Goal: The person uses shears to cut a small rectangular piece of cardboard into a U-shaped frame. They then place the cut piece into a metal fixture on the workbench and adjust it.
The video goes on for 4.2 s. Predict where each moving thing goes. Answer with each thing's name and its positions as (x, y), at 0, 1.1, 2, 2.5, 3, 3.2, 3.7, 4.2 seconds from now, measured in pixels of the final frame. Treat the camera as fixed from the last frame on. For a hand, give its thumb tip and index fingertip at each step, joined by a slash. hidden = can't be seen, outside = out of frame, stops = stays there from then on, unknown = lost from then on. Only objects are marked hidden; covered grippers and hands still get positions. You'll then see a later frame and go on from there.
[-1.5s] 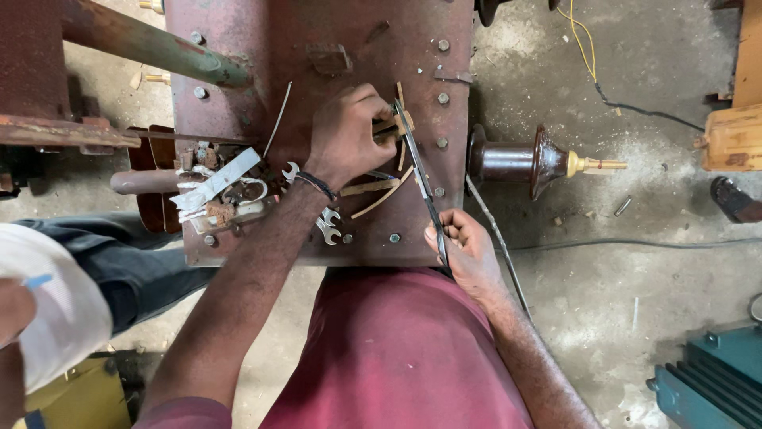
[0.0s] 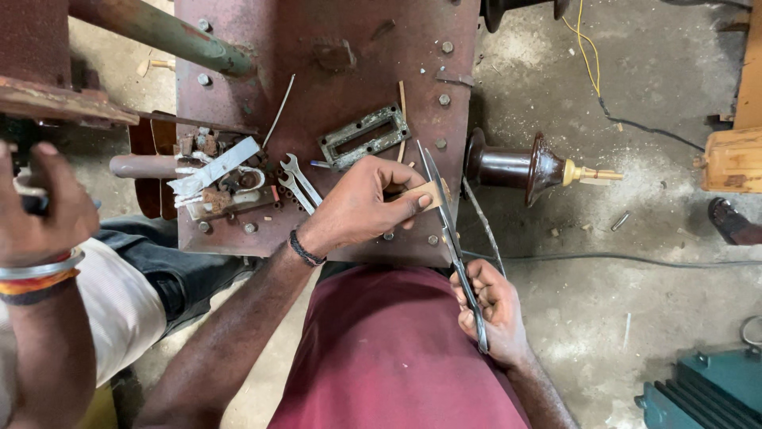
black-handled metal shears: (451, 243) (456, 262) (456, 262) (483, 240) (478, 228) (469, 207) (455, 215) (436, 198)
slotted tan cardboard piece: (412, 199) (419, 229) (417, 233) (422, 235) (396, 241) (380, 236) (330, 218) (369, 143)
left hand: (429, 198)/(423, 213) (433, 225)/(427, 242) (425, 236)/(420, 251) (437, 236)/(440, 238) (409, 238)/(406, 246) (390, 234)/(395, 235) (336, 189)/(340, 194) (376, 154)/(376, 133)
right hand: (459, 310)/(458, 285) (464, 335)/(467, 310) (460, 345)/(469, 314) (475, 283)/(482, 273) (468, 263)/(477, 263) (466, 275)/(473, 276) (444, 260)/(451, 267) (414, 249)/(437, 253)

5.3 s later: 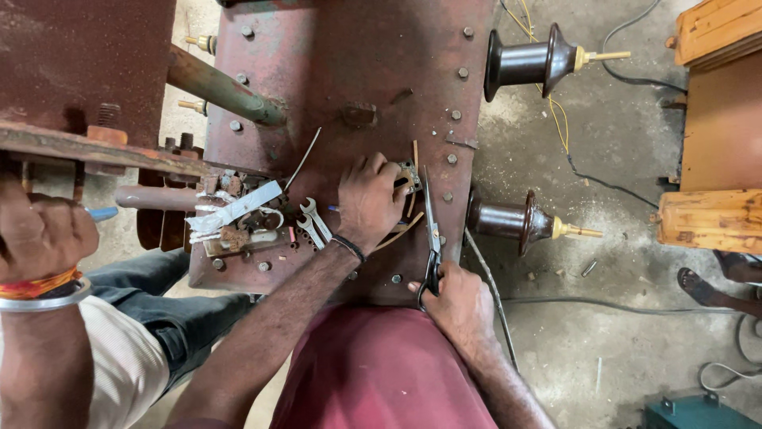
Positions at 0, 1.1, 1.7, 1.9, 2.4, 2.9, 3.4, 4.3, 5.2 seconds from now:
slotted tan cardboard piece: (400, 186) (392, 192) (391, 187) (392, 187) (392, 186) (390, 183) (387, 182) (375, 193) (375, 190)
left hand: (406, 189)/(396, 176) (378, 201)/(384, 179) (378, 200)/(378, 181) (383, 201)/(380, 183) (379, 204)/(378, 193) (374, 196)/(376, 178) (375, 197)/(374, 182) (358, 214)/(346, 196) (353, 213)/(347, 195)
right hand: (411, 288)/(441, 280) (405, 185)/(398, 167) (411, 193)/(406, 170) (416, 188)/(407, 170) (415, 182)/(406, 166) (410, 187)/(407, 162) (409, 186)/(407, 174) stops

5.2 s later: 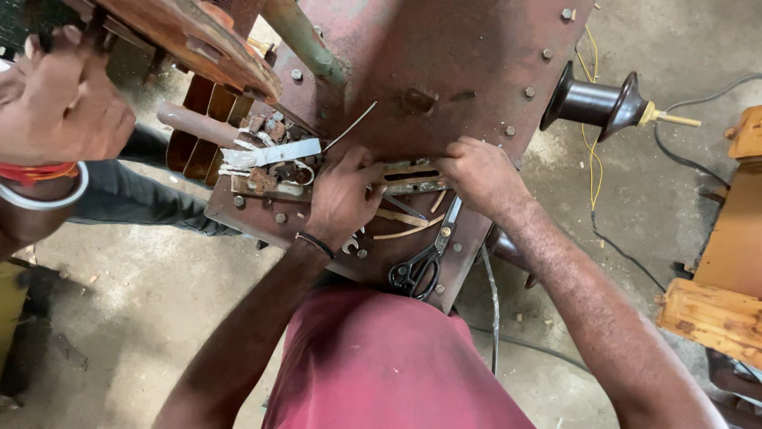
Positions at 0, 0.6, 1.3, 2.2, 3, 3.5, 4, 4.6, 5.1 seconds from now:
slotted tan cardboard piece: (410, 174) (408, 174) (408, 168) (407, 168) (384, 158) (385, 154) (375, 152) (388, 159) (397, 162)
left hand: (381, 189)/(381, 169) (378, 187)/(381, 169) (380, 182)/(380, 162) (376, 181)/(377, 161) (359, 163)/(355, 151) (369, 163)/(364, 150) (369, 149)/(369, 135) (356, 174)/(352, 145) (366, 178)/(368, 155)
right hand: (443, 182)/(440, 167) (442, 183)/(439, 167) (443, 173)/(440, 156) (439, 176)/(434, 158) (423, 183)/(418, 151) (409, 172)/(414, 151) (408, 167)/(412, 144) (438, 175)/(448, 147) (423, 174)/(423, 147)

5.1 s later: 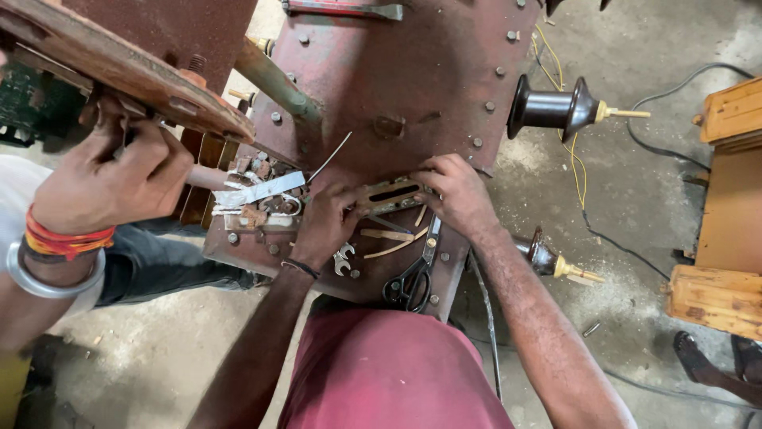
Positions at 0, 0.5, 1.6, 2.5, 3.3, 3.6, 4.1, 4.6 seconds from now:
slotted tan cardboard piece: (392, 193) (391, 197) (391, 199) (389, 199) (391, 201) (389, 199) (398, 194) (518, 308)
left hand: (365, 211)/(365, 190) (364, 211)/(360, 193) (361, 217)/(358, 197) (357, 219)/(347, 193) (363, 217)/(356, 202) (361, 215)/(356, 200) (360, 216)/(353, 193) (381, 225)/(377, 187)
right hand: (418, 201)/(415, 176) (420, 201)/(423, 182) (421, 205)/(421, 179) (425, 206)/(424, 174) (423, 207)/(422, 181) (422, 204)/(422, 181) (433, 206)/(439, 179) (557, 339)/(560, 320)

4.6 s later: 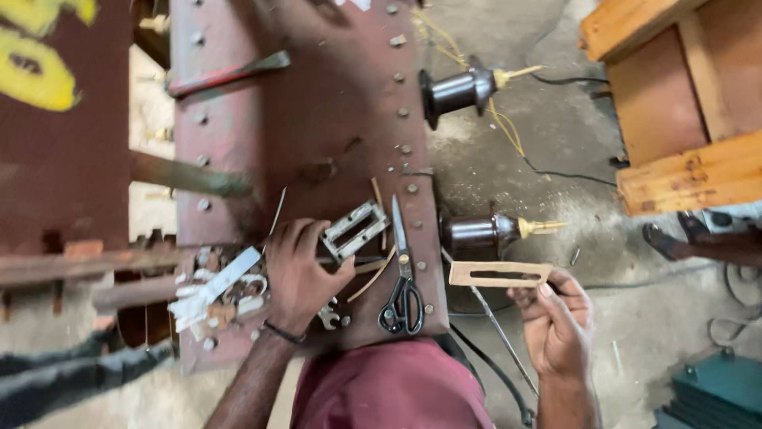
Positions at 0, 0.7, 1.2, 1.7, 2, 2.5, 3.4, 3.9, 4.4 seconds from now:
slotted tan cardboard piece: (500, 275) (519, 350) (512, 318) (487, 294) (489, 299) (491, 301) (457, 275) (498, 286) (524, 302)
rectangular slotted metal frame: (355, 230) (465, 255) (475, 254) (493, 289) (495, 290) (493, 291) (455, 274) (495, 285) (522, 302)
left hand: (347, 257)/(327, 225) (457, 301)/(440, 232) (453, 294)/(441, 232) (468, 323)/(466, 260) (476, 323)/(473, 265) (473, 316)/(470, 263) (408, 264)/(417, 227) (453, 285)/(465, 251) (508, 328)/(517, 299)
right hand: (544, 288)/(539, 270) (556, 328)/(546, 313) (553, 322)/(548, 308) (539, 307)/(540, 290) (525, 306)/(530, 288) (513, 317)/(538, 287) (519, 312)/(539, 284) (524, 322)/(549, 302) (513, 292)/(528, 272)

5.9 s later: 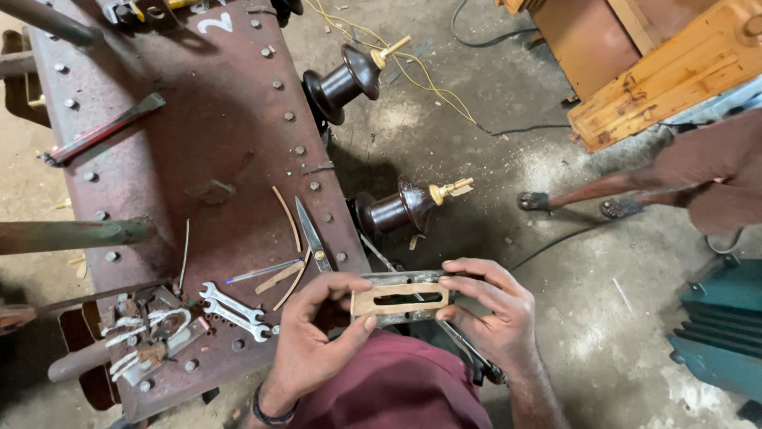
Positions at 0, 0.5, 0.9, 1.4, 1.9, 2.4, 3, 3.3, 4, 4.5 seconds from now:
slotted tan cardboard piece: (400, 298) (394, 301) (391, 301) (404, 307) (445, 348) (453, 344) (490, 334) (479, 279) stops
rectangular slotted metal frame: (402, 298) (397, 300) (393, 299) (387, 292) (383, 278) (385, 272) (385, 268) (376, 265) (372, 266) (369, 269)
left hand: (371, 321)/(366, 290) (367, 320)/(359, 295) (363, 321)/(355, 295) (355, 318)/(327, 259) (353, 302)/(331, 255) (358, 303)/(334, 254) (356, 299)/(335, 251) (347, 295)/(326, 252) (341, 293)/(322, 252) (338, 294)/(320, 257)
right hand: (434, 313)/(445, 278) (431, 308)/(438, 283) (429, 307)/(433, 282) (438, 333)/(453, 297) (492, 383)/(504, 340) (499, 379)/(503, 333) (515, 372)/(517, 330) (532, 381)/(543, 345) (494, 396)/(511, 370) (488, 389)/(509, 367)

